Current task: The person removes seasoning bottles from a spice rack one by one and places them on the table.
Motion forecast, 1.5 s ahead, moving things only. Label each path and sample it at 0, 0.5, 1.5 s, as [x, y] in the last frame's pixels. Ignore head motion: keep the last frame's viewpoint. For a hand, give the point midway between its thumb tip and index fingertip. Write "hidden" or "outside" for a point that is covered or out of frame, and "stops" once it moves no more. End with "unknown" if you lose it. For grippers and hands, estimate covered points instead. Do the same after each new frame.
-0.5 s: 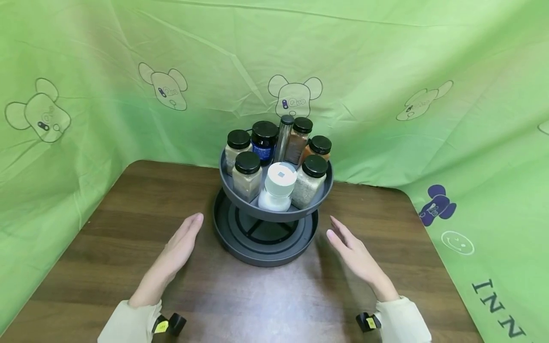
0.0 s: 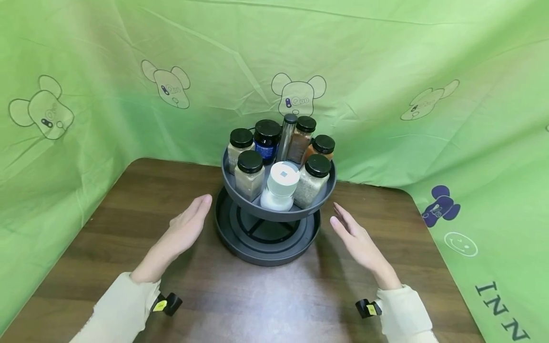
left hand: [211, 196] [215, 168] [228, 127]
right hand: [340, 212] [343, 195] [335, 173]

